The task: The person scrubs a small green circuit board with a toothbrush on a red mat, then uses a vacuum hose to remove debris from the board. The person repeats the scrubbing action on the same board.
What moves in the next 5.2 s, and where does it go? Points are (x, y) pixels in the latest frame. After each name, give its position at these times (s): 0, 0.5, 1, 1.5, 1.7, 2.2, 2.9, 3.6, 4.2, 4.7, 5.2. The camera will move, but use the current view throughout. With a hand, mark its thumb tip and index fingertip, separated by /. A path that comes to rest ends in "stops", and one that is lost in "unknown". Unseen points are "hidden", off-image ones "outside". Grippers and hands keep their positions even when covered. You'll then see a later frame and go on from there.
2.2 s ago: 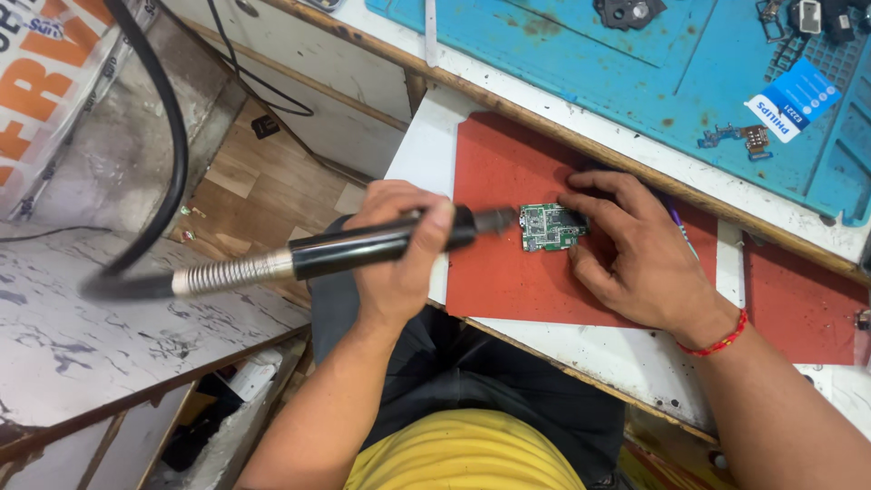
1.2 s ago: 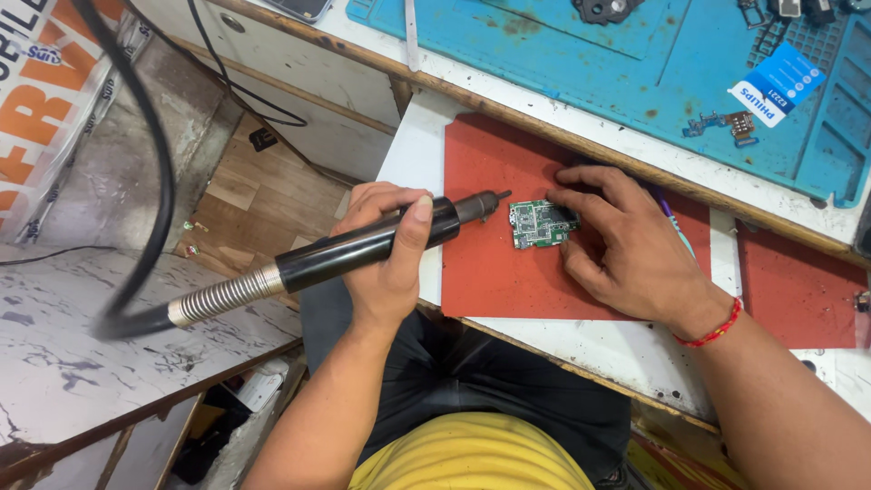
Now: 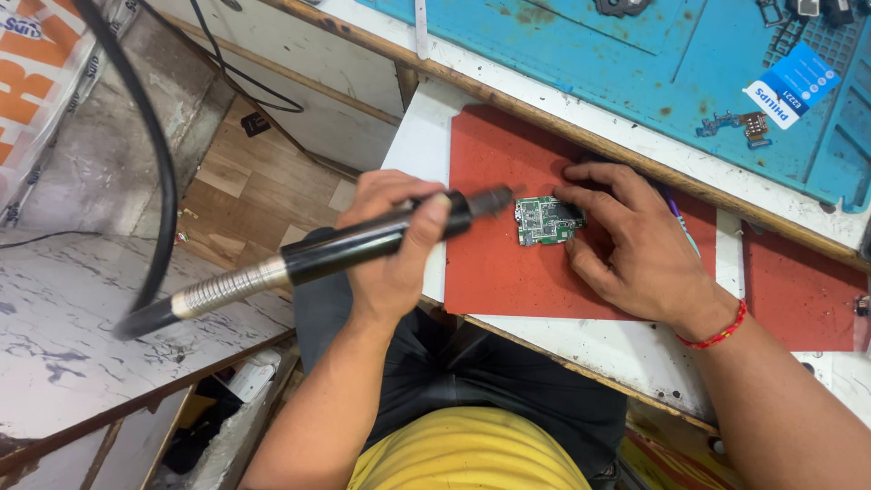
black hot air gun with hose: (367, 241) (380, 244) (387, 254) (388, 248) (391, 257) (379, 242) (388, 244) (390, 238) (404, 256) stops
left hand: (454, 214)/(445, 198) (455, 215)/(448, 201) (461, 229)/(455, 210) (475, 231)/(464, 204) (475, 238)/(465, 211) (468, 224)/(462, 204) (480, 233)/(471, 207) (479, 224)/(465, 200) (476, 238)/(470, 215) (488, 240)/(477, 212) (489, 238)/(475, 209)

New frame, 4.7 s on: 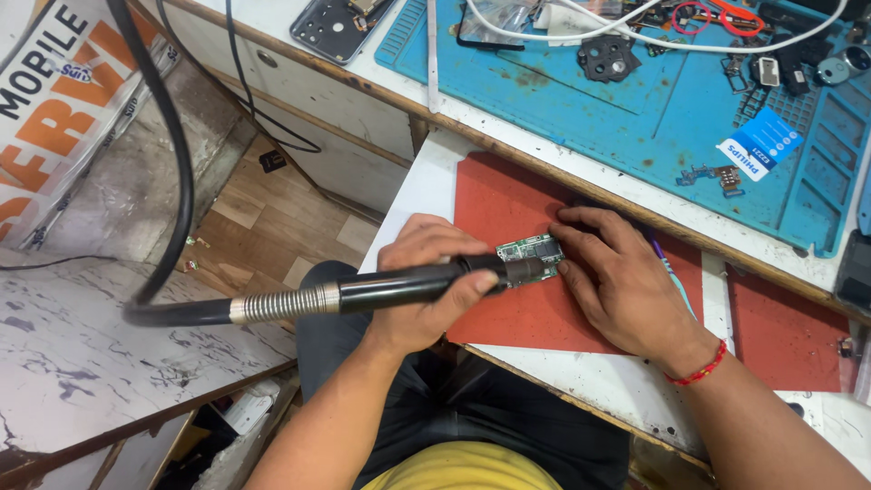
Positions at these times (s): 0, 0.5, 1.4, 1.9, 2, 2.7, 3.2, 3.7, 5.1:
black hot air gun with hose: (415, 284) (409, 282) (404, 271) (400, 279) (376, 266) (394, 267) (390, 265) (394, 273) (399, 278)
small green circuit board: (531, 259) (530, 257) (530, 258) (530, 258) (537, 256) (547, 251) (544, 250) (544, 243) (540, 254)
left hand: (486, 269)/(477, 243) (487, 267)/(475, 241) (480, 257)/(470, 236) (468, 257)/(462, 239) (455, 250)/(452, 236) (469, 247)/(461, 237) (461, 243)/(455, 230) (461, 250)/(455, 236) (466, 254)/(461, 243)

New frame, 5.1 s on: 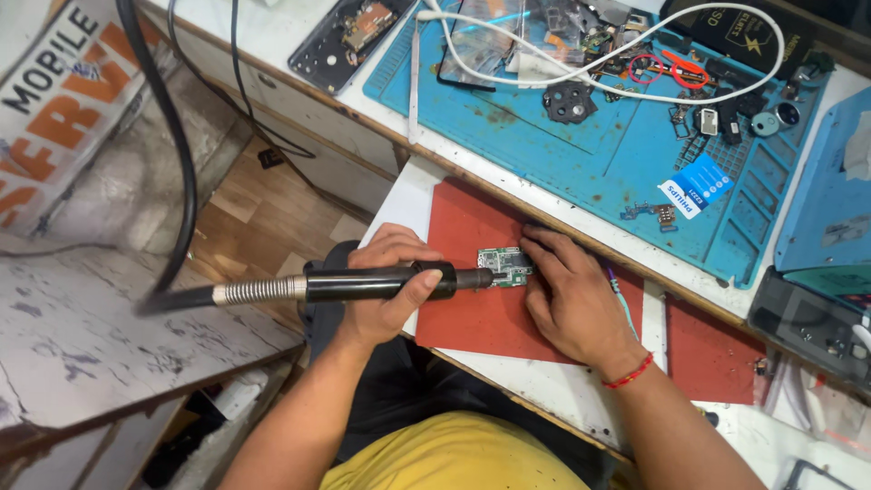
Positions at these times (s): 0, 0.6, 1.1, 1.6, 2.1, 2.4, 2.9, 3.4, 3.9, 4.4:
left hand: (435, 265)/(432, 254) (423, 263)/(421, 253) (426, 272)/(423, 257) (429, 264)/(428, 250) (441, 273)/(435, 251) (437, 267)/(434, 249) (441, 264)/(433, 246) (440, 265)/(432, 246) (423, 269)/(418, 251) (439, 284)/(435, 262)
right hand: (534, 283)/(524, 240) (530, 283)/(526, 247) (528, 287)/(524, 251) (527, 279)/(519, 243) (516, 279)/(513, 243) (517, 281)/(514, 244) (520, 284)/(515, 246) (522, 278)/(521, 244) (528, 291)/(533, 248) (527, 300)/(521, 251)

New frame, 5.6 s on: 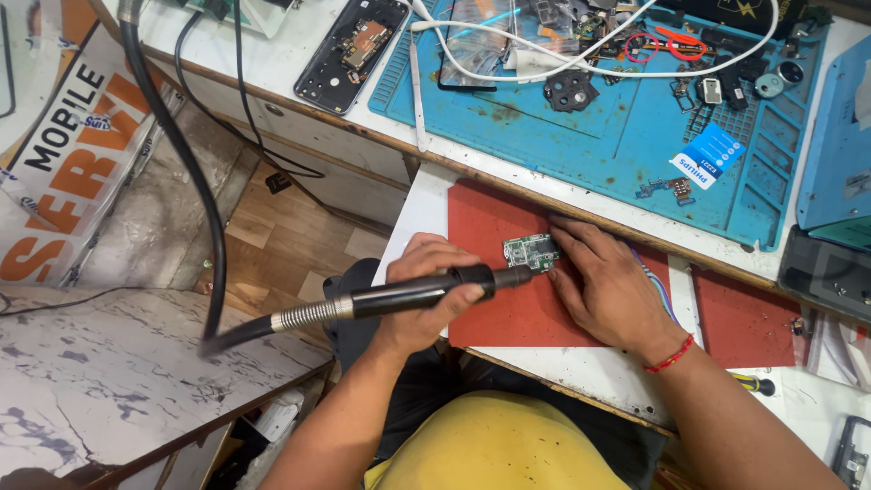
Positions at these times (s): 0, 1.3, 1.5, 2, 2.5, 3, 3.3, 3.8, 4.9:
black hot air gun with hose: (416, 293) (410, 275) (423, 287) (418, 293) (483, 285) outside outside outside (258, 66)
left hand: (477, 284)/(469, 263) (479, 274)/(468, 253) (487, 282)/(473, 253) (486, 291)/(473, 258) (422, 300)/(431, 277) (229, 84)/(243, 66) outside (251, 51)/(285, 50) (525, 283)/(510, 238)
right hand: (555, 275)/(556, 229) (548, 286)/(545, 238) (549, 285)/(546, 237) (548, 288)/(548, 237) (547, 294)/(536, 237) (573, 273)/(619, 203) (576, 278)/(601, 216) (581, 267)/(593, 222) (633, 292)/(651, 274)

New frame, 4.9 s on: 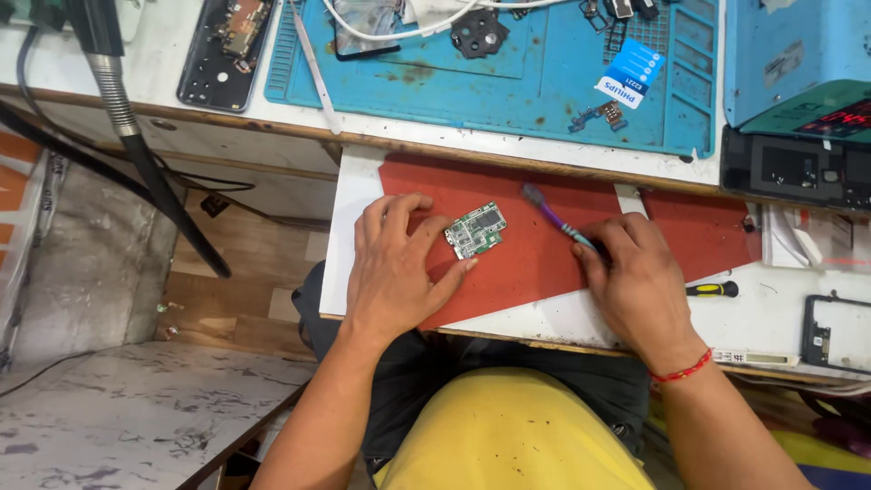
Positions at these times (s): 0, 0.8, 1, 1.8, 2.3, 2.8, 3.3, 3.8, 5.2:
purple and teal toothbrush: (561, 225) (462, 267) (473, 243) (476, 268) (471, 270) (459, 271) (488, 260) (489, 229) (499, 242)
left hand: (469, 263)/(445, 221) (462, 276)/(431, 240) (460, 276)/(433, 244) (462, 275)/(433, 241) (462, 271)/(432, 230) (463, 272)/(433, 227) (468, 278)/(442, 238) (469, 273)/(441, 233) (470, 282)/(441, 249)
right hand: (573, 249)/(587, 227) (529, 302)/(487, 257) (541, 287)/(500, 238) (540, 290)/(500, 245) (539, 290)/(493, 239) (529, 289)/(479, 247) (546, 300)/(500, 249) (541, 279)/(496, 235) (548, 282)/(511, 239)

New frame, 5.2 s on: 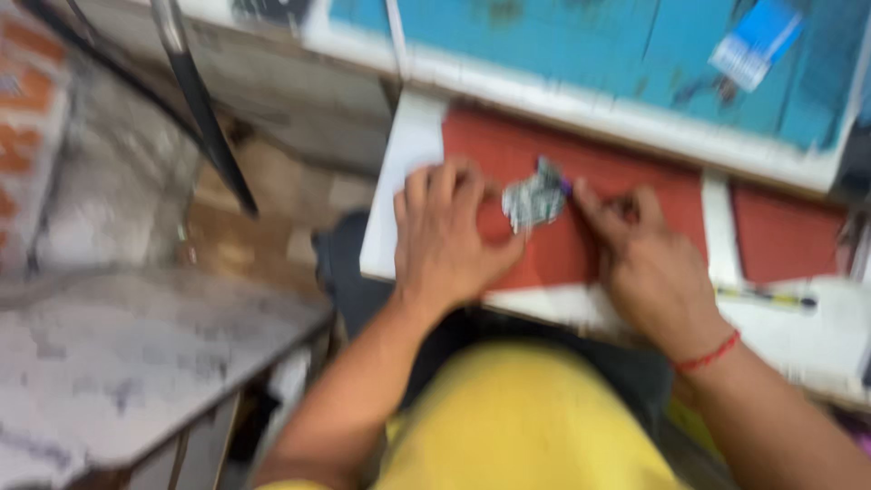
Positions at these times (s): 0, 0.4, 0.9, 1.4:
left hand: (524, 239)/(498, 201) (523, 228)/(498, 189) (521, 227)/(492, 184) (527, 227)/(502, 183)

